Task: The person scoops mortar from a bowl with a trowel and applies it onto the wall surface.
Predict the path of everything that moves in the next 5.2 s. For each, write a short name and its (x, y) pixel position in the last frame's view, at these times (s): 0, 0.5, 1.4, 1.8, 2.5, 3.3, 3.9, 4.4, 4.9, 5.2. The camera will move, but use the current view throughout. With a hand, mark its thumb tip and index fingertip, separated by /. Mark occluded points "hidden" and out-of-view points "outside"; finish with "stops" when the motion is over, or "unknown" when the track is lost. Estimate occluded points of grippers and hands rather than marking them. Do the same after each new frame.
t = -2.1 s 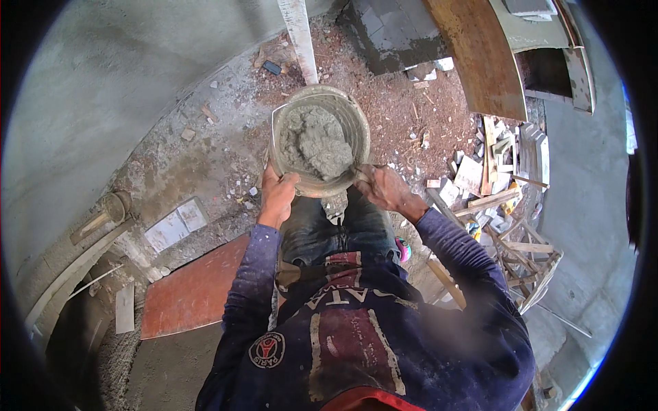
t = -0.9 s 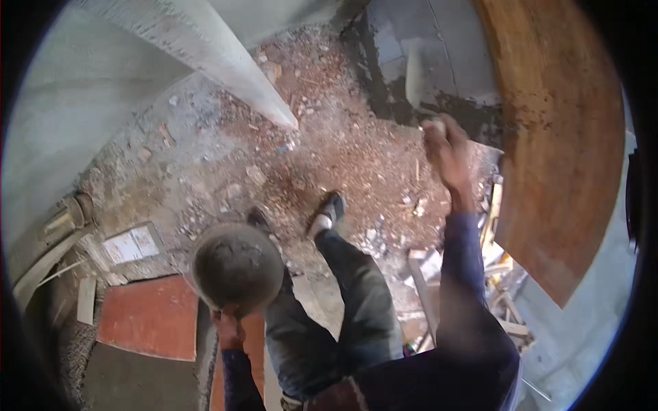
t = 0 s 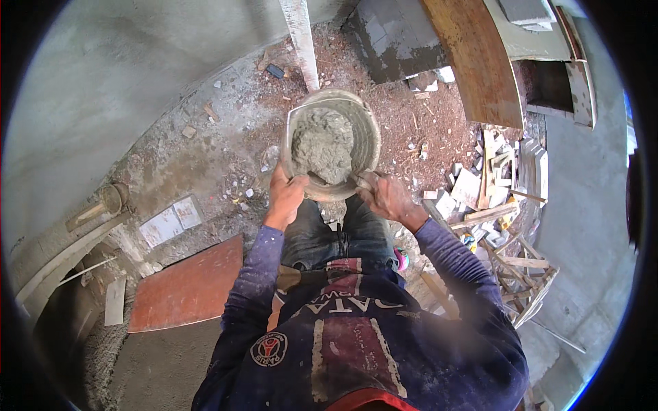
round mortar bucket: (331, 145) (301, 148) (322, 168) (335, 143) (306, 143) (287, 182) (332, 142) (315, 140) (296, 150) (282, 181)
metal trowel with wooden handle: (341, 170) (322, 150) (398, 98) (352, 168) (333, 145) (410, 57) (367, 134) (332, 149) (324, 142) (332, 106)
left hand: (304, 179)/(295, 153) (285, 186)/(272, 167) (308, 202)/(298, 187) (316, 174)/(307, 148) (287, 180)/(275, 155) (285, 220)/(272, 206) (318, 178)/(304, 159) (292, 174)/(283, 151) (282, 190)/(270, 176) (280, 214)/(268, 205)
right hand: (362, 193)/(363, 175) (349, 176)/(348, 163) (438, 117)/(436, 106) (364, 177)/(370, 170) (357, 170)/(357, 153) (424, 84)/(419, 84) (385, 150)/(388, 145) (357, 178)/(354, 159) (355, 157)/(352, 140) (358, 113)/(352, 114)

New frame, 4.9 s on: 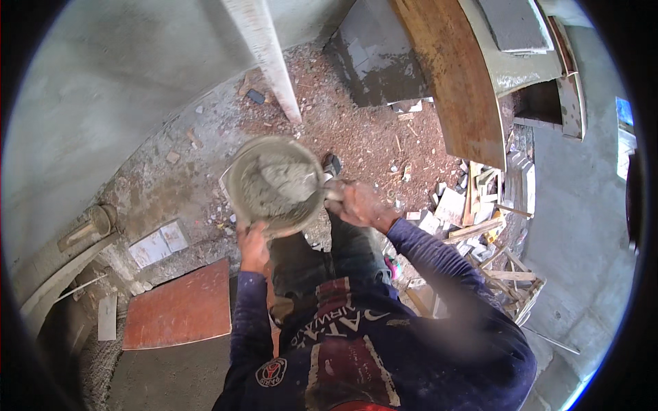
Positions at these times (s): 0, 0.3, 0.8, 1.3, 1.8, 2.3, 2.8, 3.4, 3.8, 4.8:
round mortar bucket: (275, 187) (262, 217) (300, 201) (302, 176) (289, 173) (277, 185) (260, 214) (304, 174) (295, 174) (280, 205)
metal trowel with wooden handle: (300, 185) (310, 142) (370, 92) (313, 200) (313, 170) (291, 178) (406, 29) (323, 184) (317, 171) (373, 56)
left hand: (261, 228)/(250, 213) (261, 250)/(249, 240) (292, 237)/(286, 224) (283, 208)/(272, 177) (270, 208)/(259, 183) (267, 226)/(263, 212) (258, 246)/(245, 234) (288, 206)/(272, 184) (276, 209)/(264, 185) (274, 237)/(264, 223)
right hand: (331, 200)/(328, 181) (336, 149)/(331, 149) (394, 119)/(395, 117) (321, 209)/(321, 196) (334, 199)/(336, 183) (324, 199)/(322, 185) (420, 65)/(415, 64) (339, 201)/(344, 189) (344, 202)/(347, 183) (407, 87)/(406, 85)

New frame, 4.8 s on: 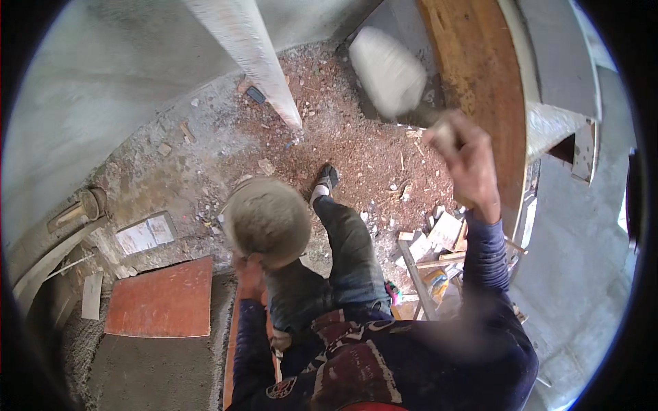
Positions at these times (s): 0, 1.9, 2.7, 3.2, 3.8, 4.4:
round mortar bucket: (267, 223) (260, 216) (304, 197) (279, 199) (262, 222) (320, 196)
metal trowel with wooden handle: (396, 82) (374, 87) (306, 219) (303, 212) (328, 113) (358, 179)
left hand: (258, 256)/(249, 240) (257, 249)/(251, 235) (276, 234)/(265, 201) (255, 234)/(245, 204) (254, 256)/(246, 245) (305, 228)/(298, 206)
right hand: (429, 132)/(429, 127) (373, 103)/(372, 107) (324, 244)/(327, 231) (329, 241)/(334, 222) (348, 129)/(343, 128) (372, 199)/(380, 196)

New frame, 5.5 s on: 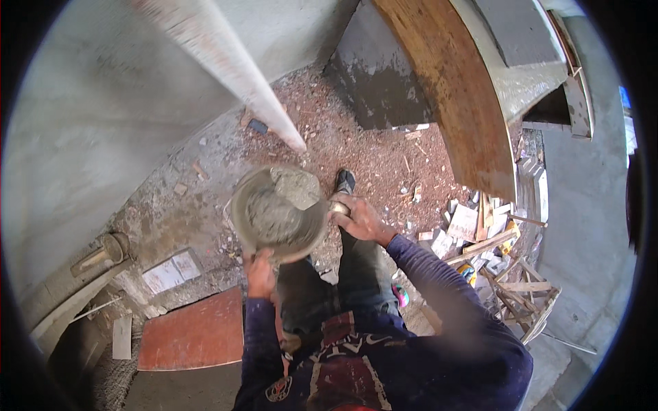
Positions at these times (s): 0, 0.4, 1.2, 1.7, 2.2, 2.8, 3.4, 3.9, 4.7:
round mortar bucket: (280, 214) (283, 238) (315, 205) (296, 206) (271, 239) (326, 210) (278, 225) (274, 220) (296, 250)
metal trowel with wooden handle: (305, 192) (347, 78) (332, 218) (307, 206) (323, 140) (356, 196) (295, 228) (286, 226) (328, 64)
left hand: (267, 254)/(256, 241) (282, 269)/(271, 259) (299, 238)/(284, 210) (280, 243)/(266, 219) (270, 267)/(264, 259) (323, 228)/(311, 215) (268, 253)/(257, 231) (263, 258)/(250, 239) (300, 287)/(290, 278)
right hand: (333, 212)/(332, 197) (353, 94)/(350, 97) (350, 236)/(353, 223) (334, 234)/(335, 217) (351, 136)/(347, 138) (382, 193)/(383, 189) (309, 247)/(309, 228) (316, 242)/(317, 226) (338, 85)/(336, 88)

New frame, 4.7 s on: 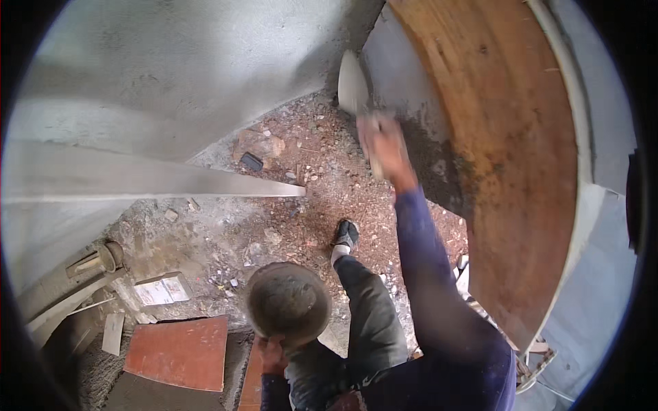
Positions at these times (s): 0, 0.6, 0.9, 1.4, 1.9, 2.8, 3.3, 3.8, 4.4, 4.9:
round mortar bucket: (288, 304) (308, 302) (282, 303) (286, 291) (288, 273) (327, 268) (280, 288) (276, 292) (291, 265) (269, 303)
metal trowel with wooden handle: (356, 95) (332, 290) (291, 312) (310, 298) (390, 172) (389, 159) (301, 296) (310, 292) (310, 279) (400, 111)
left hand: (283, 343)/(275, 331) (293, 325)/(276, 295) (255, 328)/(249, 302) (263, 322)/(255, 294) (273, 308)/(264, 291) (312, 297)/(304, 279) (262, 313)/(246, 279) (254, 320)/(248, 298) (273, 301)/(264, 280) (265, 336)/(257, 323)
right hand: (365, 126)/(363, 128) (341, 308)/(351, 297) (307, 338)/(316, 320) (331, 331)/(340, 313) (391, 211)/(404, 200) (413, 216)/(418, 213) (307, 308)/(312, 297) (327, 324)/(341, 309) (342, 317)/(354, 297) (406, 165)/(407, 164)

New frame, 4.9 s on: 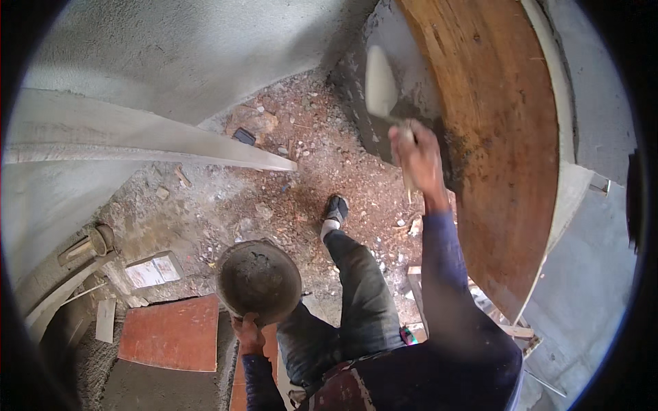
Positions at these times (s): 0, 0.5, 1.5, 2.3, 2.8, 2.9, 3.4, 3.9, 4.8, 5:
round mortar bucket: (258, 283) (302, 255) (271, 257) (303, 263) (282, 279) (270, 279) (265, 287) (262, 264) (277, 272) (288, 291)
metal trowel with wooden handle: (382, 92) (330, 254) (292, 278) (348, 248) (289, 299) (282, 293) (286, 288) (272, 274) (365, 279) (323, 273)
left hand: (256, 316)/(247, 304) (289, 286)/(272, 258) (250, 291)/(238, 268) (285, 301)/(282, 282) (250, 307)/(244, 278) (241, 308)/(236, 280) (243, 314)/(234, 288) (244, 299)/(232, 277) (263, 307)/(254, 289) (274, 313)/(259, 286)
right hand: (389, 142)/(389, 141) (344, 274)/(350, 266) (326, 304)/(333, 285) (376, 266)/(381, 257) (301, 323)/(309, 308) (303, 322)/(313, 307) (311, 319)/(321, 303) (302, 308)/(307, 288) (406, 328)/(410, 316) (339, 291)/(345, 280)

